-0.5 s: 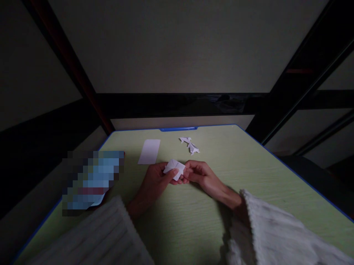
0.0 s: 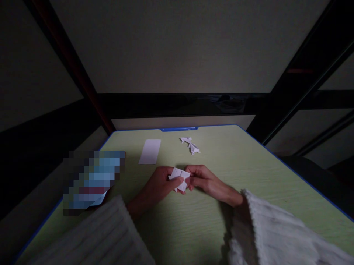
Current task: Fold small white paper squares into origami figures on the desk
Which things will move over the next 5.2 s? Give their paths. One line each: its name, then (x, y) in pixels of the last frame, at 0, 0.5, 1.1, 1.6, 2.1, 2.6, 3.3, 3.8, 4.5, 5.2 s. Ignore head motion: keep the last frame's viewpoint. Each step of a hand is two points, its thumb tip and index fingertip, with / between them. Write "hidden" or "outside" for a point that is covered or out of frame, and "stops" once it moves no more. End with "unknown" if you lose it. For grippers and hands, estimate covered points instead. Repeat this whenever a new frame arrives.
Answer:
white origami frog: (180, 179) (182, 179) (182, 179) (179, 172) (177, 170) (178, 171) (179, 176) (179, 180) (181, 177) (180, 181)
left hand: (184, 180)/(187, 184) (185, 180)/(190, 184) (183, 180)/(188, 184) (184, 173)/(185, 175) (181, 170)/(182, 172) (182, 171)/(181, 174) (184, 176)/(183, 179) (184, 177)/(184, 183) (184, 177)/(184, 182) (185, 178)/(183, 186)
right hand: (186, 182)/(189, 185) (187, 181)/(190, 184) (187, 178)/(190, 177) (183, 175)/(188, 174) (189, 170)/(192, 164) (193, 168)/(194, 162) (186, 175)/(183, 174) (186, 178)/(183, 177) (184, 171)/(185, 173) (182, 177)/(187, 183)

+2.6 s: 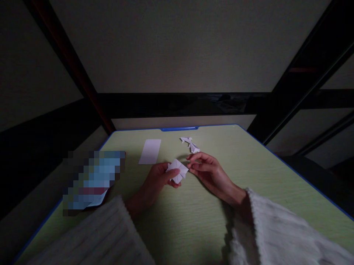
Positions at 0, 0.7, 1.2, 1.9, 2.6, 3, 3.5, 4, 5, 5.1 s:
white origami frog: (178, 171) (179, 176) (179, 180) (181, 176) (180, 180) (182, 183) (182, 179) (180, 172) (178, 165) (179, 167)
left hand: (182, 171)/(181, 174) (184, 176)/(183, 179) (184, 177)/(184, 183) (184, 177)/(184, 182) (185, 178)/(183, 186) (187, 181)/(188, 187) (187, 179)/(185, 183) (184, 171)/(183, 175) (179, 168)/(177, 166) (179, 169)/(175, 164)
right hand: (193, 167)/(194, 161) (186, 175)/(183, 173) (186, 177)/(183, 176) (184, 170)/(185, 173) (182, 177)/(187, 183) (185, 176)/(189, 183) (184, 176)/(188, 181) (180, 174)/(185, 174) (184, 175)/(179, 171) (183, 177)/(179, 174)

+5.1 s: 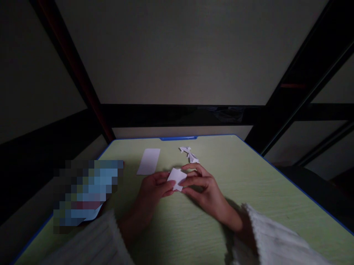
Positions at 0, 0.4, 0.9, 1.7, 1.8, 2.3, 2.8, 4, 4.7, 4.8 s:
left hand: (178, 182)/(174, 175) (178, 185)/(169, 172) (181, 186)/(173, 172) (179, 184)/(170, 170) (179, 185)/(170, 170) (181, 186)/(171, 168) (182, 184)/(171, 169) (180, 183)/(173, 166) (181, 189)/(173, 172) (181, 191)/(174, 173)
right hand: (181, 190)/(177, 187) (179, 192)/(177, 193) (180, 186)/(180, 188) (179, 186)/(185, 186) (179, 185)/(185, 186) (180, 184)/(186, 191) (180, 184)/(189, 189) (180, 182)/(181, 191) (177, 188)/(182, 190) (178, 188)/(181, 181)

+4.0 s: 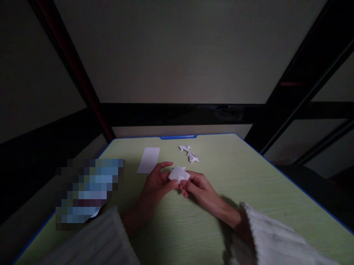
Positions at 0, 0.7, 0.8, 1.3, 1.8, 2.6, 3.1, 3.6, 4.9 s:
white origami frog: (179, 175) (179, 180) (179, 181) (181, 183) (182, 184) (183, 182) (185, 182) stops
left hand: (180, 181)/(172, 165) (181, 187)/(173, 170) (181, 189)/(173, 171) (180, 185)/(178, 184) (177, 183)/(179, 182) (178, 184)/(184, 188) (180, 186)/(185, 190) (181, 187)/(184, 193) (183, 184)/(182, 197)
right hand: (179, 181)/(181, 189) (177, 186)/(182, 189) (178, 186)/(181, 179) (180, 184)/(185, 182) (184, 176)/(184, 182) (180, 185)/(184, 179) (182, 183)/(186, 179) (185, 176)/(185, 180) (182, 177)/(184, 180)

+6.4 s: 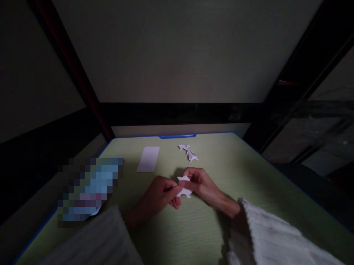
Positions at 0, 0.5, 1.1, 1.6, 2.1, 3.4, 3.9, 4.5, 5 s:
white origami frog: (184, 187) (183, 185) (180, 175) (179, 178) (179, 179) (173, 179) (173, 180) (174, 182) (174, 182)
left hand: (185, 187)/(181, 202) (183, 185)/(180, 199) (180, 176)/(180, 181) (178, 176)/(179, 180) (177, 174)/(179, 179) (172, 171)/(171, 182) (179, 174)/(179, 183) (179, 177)/(174, 186) (178, 174)/(172, 186)
right hand: (178, 185)/(184, 184) (182, 175)/(184, 184) (180, 180)/(186, 172) (180, 176)/(182, 176) (180, 176)/(177, 173) (176, 182)/(176, 184) (181, 181)/(174, 186) (178, 181)/(180, 192) (176, 181)/(180, 191)

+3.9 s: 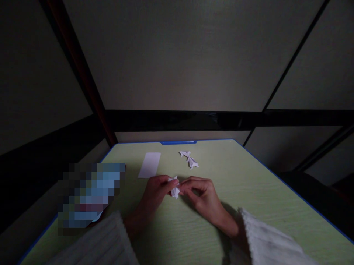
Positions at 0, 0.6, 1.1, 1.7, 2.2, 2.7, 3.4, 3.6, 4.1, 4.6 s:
white origami frog: (174, 187) (175, 189) (175, 190) (178, 183) (176, 183) (180, 175) (204, 159) stops
left hand: (180, 181)/(180, 190) (180, 184)/(175, 193) (179, 181)/(173, 193) (182, 184)/(181, 184) (178, 184)/(175, 192) (178, 184)/(177, 186) (171, 182)/(172, 182) (159, 176)/(158, 166) (157, 176)/(156, 170) (150, 179)/(157, 175)
right hand: (182, 188)/(175, 193) (179, 188)/(181, 199) (177, 188)/(181, 199) (179, 185)/(182, 193) (178, 185)/(180, 193) (185, 178)/(187, 186) (212, 160)/(213, 160) (214, 158)/(212, 160) (202, 174)/(198, 175) (196, 183)/(192, 186)

